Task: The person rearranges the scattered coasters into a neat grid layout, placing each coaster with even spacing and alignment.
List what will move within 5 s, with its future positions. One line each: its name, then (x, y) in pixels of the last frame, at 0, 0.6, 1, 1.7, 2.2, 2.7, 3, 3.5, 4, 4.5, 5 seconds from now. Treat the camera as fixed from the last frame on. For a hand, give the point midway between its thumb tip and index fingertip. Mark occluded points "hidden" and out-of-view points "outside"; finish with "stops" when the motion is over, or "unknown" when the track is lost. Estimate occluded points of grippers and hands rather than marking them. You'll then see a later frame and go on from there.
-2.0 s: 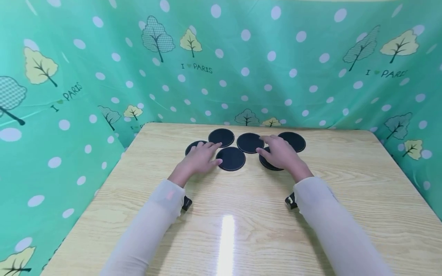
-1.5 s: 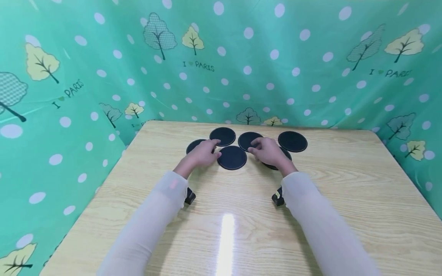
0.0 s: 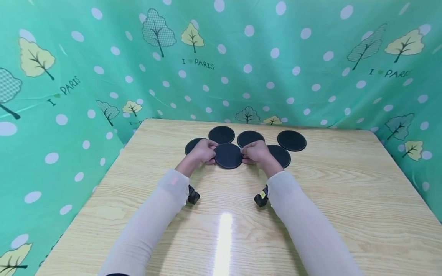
round black coaster: (229, 156) (230, 152) (231, 152) (232, 164) (230, 173) (230, 176) stops
left hand: (214, 151) (216, 148) (216, 148) (215, 160) (215, 169) (215, 172) (215, 173) (214, 173) (206, 164) (191, 151) (180, 144)
right hand: (240, 151) (241, 146) (241, 147) (242, 159) (242, 169) (241, 173) (241, 173) (241, 173) (235, 163) (228, 155) (216, 149)

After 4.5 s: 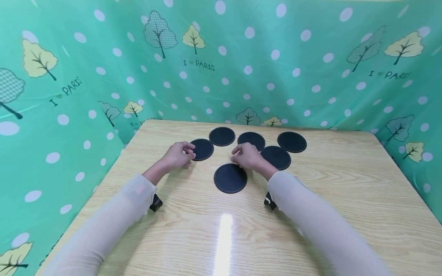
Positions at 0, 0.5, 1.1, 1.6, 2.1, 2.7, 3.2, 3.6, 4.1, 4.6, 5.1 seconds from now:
round black coaster: (200, 150) (200, 150) (200, 150) (200, 149) (199, 146) (204, 144) (214, 146) (222, 149) (231, 152) (239, 157) (249, 163)
left hand: (192, 152) (180, 144) (184, 141) (187, 143) (185, 141) (189, 140) (199, 143) (206, 146) (215, 148) (223, 153) (232, 159)
right hand: (229, 156) (217, 150) (207, 148) (211, 144) (208, 145) (216, 142) (226, 143) (234, 146) (245, 149) (253, 153) (262, 160)

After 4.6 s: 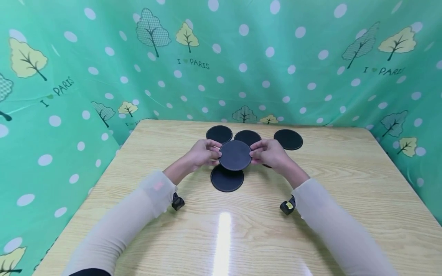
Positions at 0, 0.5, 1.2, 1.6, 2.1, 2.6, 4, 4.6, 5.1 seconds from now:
round black coaster: (235, 156) (244, 162) (255, 170) (258, 176) (261, 178) stops
left hand: (219, 152) (228, 158) (239, 167) (242, 172) (245, 175) (246, 176) (251, 161) (256, 153) (256, 153)
right hand: (249, 152) (258, 158) (269, 167) (271, 172) (273, 176) (274, 178) (282, 157) (285, 154) (283, 153)

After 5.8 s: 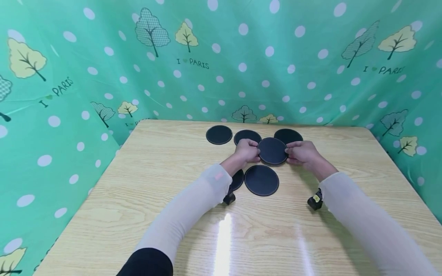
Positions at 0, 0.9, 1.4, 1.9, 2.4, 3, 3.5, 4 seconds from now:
round black coaster: (272, 151) (277, 153) (285, 158) (294, 164) (300, 171) (299, 178) stops
left hand: (258, 148) (262, 152) (269, 157) (278, 162) (283, 170) (281, 176) (282, 179) (280, 179)
right hand: (284, 148) (291, 150) (298, 156) (309, 161) (314, 168) (312, 174) (312, 178) (310, 179)

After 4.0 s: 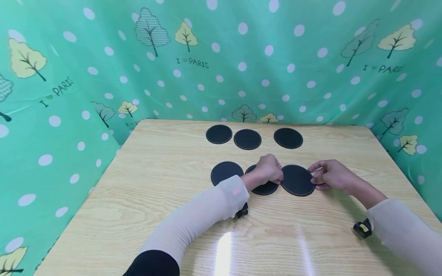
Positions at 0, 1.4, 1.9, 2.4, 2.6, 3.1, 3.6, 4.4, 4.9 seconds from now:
left hand: (280, 178) (233, 146) (211, 138) (203, 133) stops
right hand: (310, 178) (280, 150) (250, 141) (231, 130) (229, 129) (227, 128) stops

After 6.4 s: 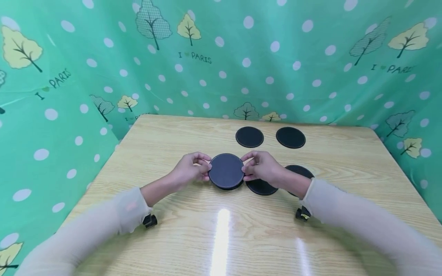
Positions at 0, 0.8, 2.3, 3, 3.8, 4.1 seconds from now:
round black coaster: (226, 170) (227, 200) (224, 211) stops
left hand: (208, 166) (209, 193) (206, 203) (208, 190) (216, 150) (223, 142)
right hand: (241, 166) (241, 193) (237, 206) (244, 189) (259, 142) (261, 135)

